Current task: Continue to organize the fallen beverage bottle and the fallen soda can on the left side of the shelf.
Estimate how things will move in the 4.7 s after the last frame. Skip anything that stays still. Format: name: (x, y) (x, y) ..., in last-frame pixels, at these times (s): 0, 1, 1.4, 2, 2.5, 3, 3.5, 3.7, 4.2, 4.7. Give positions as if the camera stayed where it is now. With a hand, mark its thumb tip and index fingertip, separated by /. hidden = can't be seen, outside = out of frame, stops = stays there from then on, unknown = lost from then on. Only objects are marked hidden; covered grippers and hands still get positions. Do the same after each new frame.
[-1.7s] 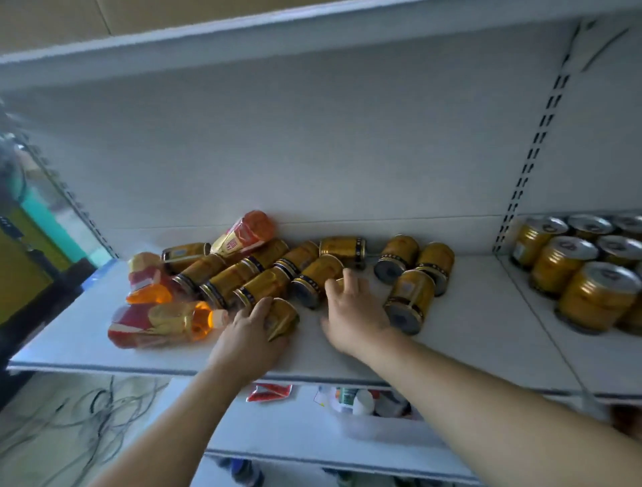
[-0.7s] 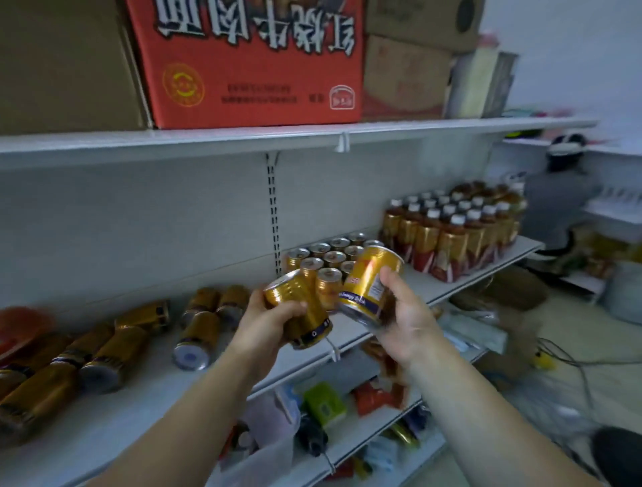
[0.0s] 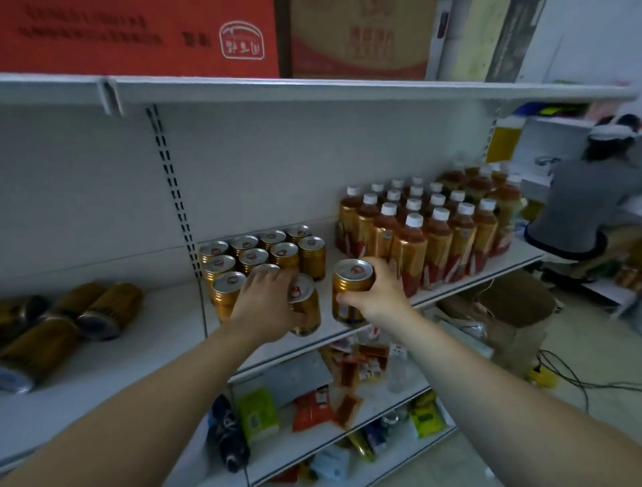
gold soda can: (303, 303) (300, 276) stops
gold soda can: (352, 290) (328, 275) stops
gold soda can: outside outside outside outside outside outside outside outside (110, 382) (201, 337)
gold soda can: outside outside outside outside outside outside outside outside (233, 368) (272, 315)
left hand: (307, 313)/(294, 266) (277, 293)/(244, 254) (229, 301)/(194, 268) outside outside outside outside outside (133, 369)/(119, 339) (229, 355)/(217, 315)
right hand: (334, 295)/(354, 262) (302, 282)/(300, 243) (240, 262)/(244, 231) outside outside outside outside outside (229, 371)/(250, 348) (248, 320)/(292, 265)

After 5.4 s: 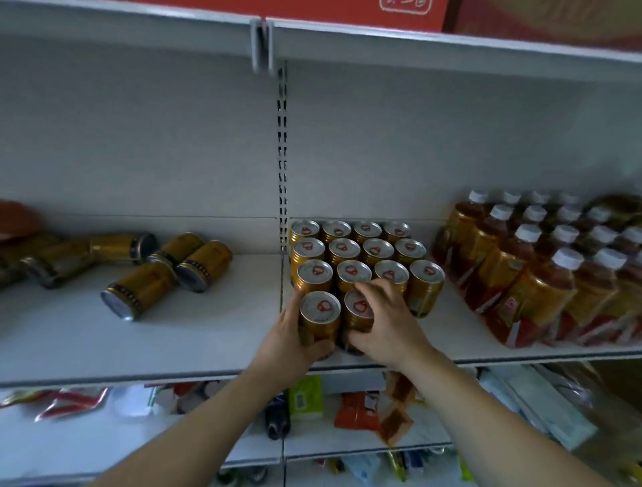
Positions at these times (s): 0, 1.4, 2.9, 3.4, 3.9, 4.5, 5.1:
gold soda can: (320, 321) hidden (315, 306) stops
gold soda can: (358, 317) hidden hidden hidden hidden (375, 323) (375, 323)
orange drink bottle with white cap: outside outside outside outside outside (459, 315) (492, 256)
orange drink bottle with white cap: (14, 221) (14, 221) outside (125, 408) outside (579, 365) (557, 324)
left hand: (336, 342)/(311, 283) outside outside outside outside/(339, 440) (478, 320)/(460, 283) (507, 267)/(487, 236)
right hand: (345, 333)/(355, 279) outside/(24, 224) outside (14, 407)/(112, 377) outside (565, 346)/(637, 313) (541, 325)/(592, 282)

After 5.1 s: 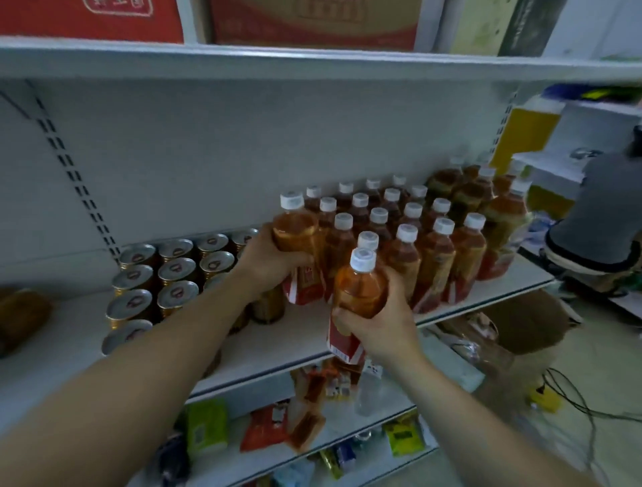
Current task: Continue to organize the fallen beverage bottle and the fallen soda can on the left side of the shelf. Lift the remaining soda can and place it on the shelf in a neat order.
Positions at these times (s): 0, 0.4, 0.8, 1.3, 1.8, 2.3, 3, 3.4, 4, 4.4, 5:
orange drink bottle with white cap: (299, 251) (299, 251) (291, 245) (287, 230) (285, 211) stops
orange drink bottle with white cap: (356, 306) (340, 307) (339, 304) (338, 308) (338, 306) (315, 287) (296, 248) stops
left hand: (314, 259)/(304, 231) (307, 263)/(298, 235) (299, 241)/(292, 200) (299, 228)/(282, 180) (347, 280)/(350, 262) (323, 258)/(316, 245) (300, 238)/(299, 207) (311, 240)/(292, 186) (130, 311)/(121, 268) outside outside
right hand: (332, 312)/(371, 260) (318, 321)/(349, 272) (320, 316)/(352, 267) (316, 325)/(352, 271) (347, 314)/(361, 257) (345, 227)/(346, 216) (349, 228)/(348, 217) (349, 230)/(348, 221) (188, 228)/(218, 196) outside outside

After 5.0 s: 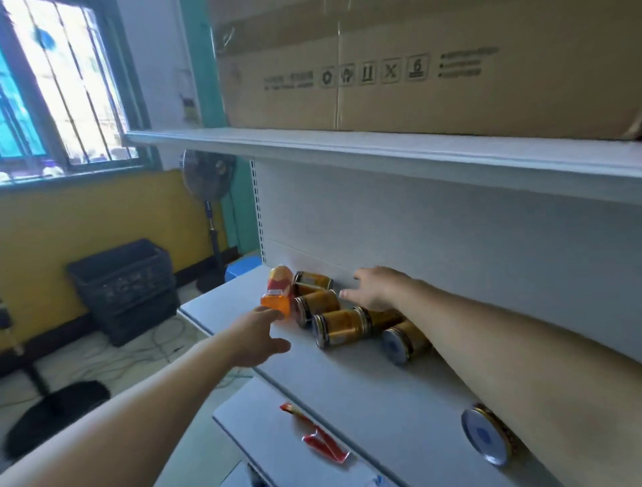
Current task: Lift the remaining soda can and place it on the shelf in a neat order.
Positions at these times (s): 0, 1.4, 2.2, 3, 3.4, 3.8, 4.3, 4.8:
orange drink bottle with white cap: (278, 291) (273, 278) (450, 451) hidden hidden outside hidden hidden
gold soda can: (313, 283) (331, 272) outside hidden hidden hidden hidden hidden
left hand: (290, 343)/(284, 313) (270, 280)/(277, 268) (423, 437)/(477, 457) unknown
right hand: (337, 292)/(355, 275) (334, 253)/(360, 256) outside unknown

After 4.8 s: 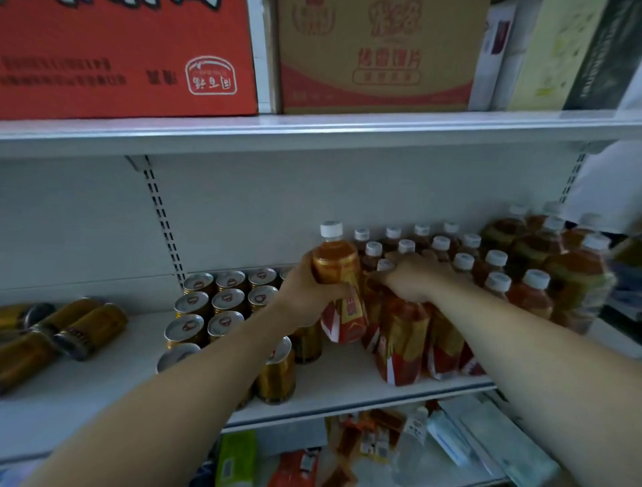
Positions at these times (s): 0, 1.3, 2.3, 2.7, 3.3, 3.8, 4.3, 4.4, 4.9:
orange drink bottle with white cap: (339, 285) (351, 305) stops
left hand: (353, 290)/(334, 254) (306, 323)/(296, 295) outside outside outside outside outside outside outside
right hand: (367, 273)/(385, 259) (372, 272)/(385, 251) outside outside outside outside outside outside unknown

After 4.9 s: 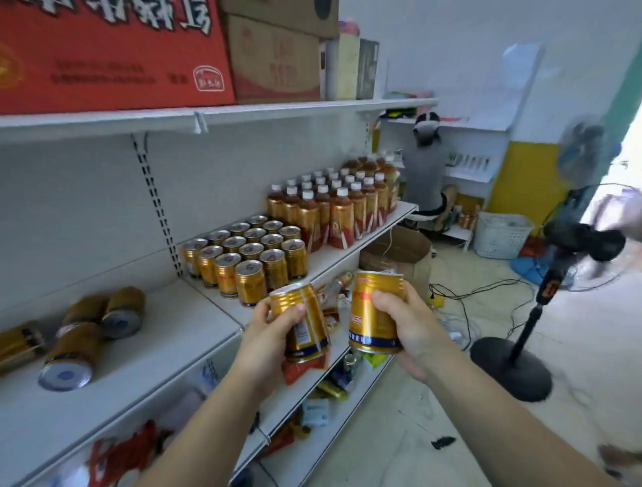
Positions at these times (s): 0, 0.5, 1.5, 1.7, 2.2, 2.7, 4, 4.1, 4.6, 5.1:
gold soda can: (299, 321) (272, 243) (263, 223) (237, 229) (198, 222) (193, 225) (186, 228) stops
gold soda can: (377, 311) (335, 250) (307, 250) (313, 259) (313, 259) (313, 259) hidden hidden hidden hidden
left hand: (304, 307)/(296, 297) (283, 235)/(265, 228) (274, 237)/(250, 216) (251, 237)/(220, 224) (211, 235)/(181, 220) (209, 239)/(167, 231) outside outside outside outside
right hand: (368, 301)/(369, 282) (325, 242)/(334, 228) (306, 255)/(300, 230) (290, 242)/(273, 224) (278, 246)/(261, 234) (277, 245)/(260, 234) outside outside outside outside

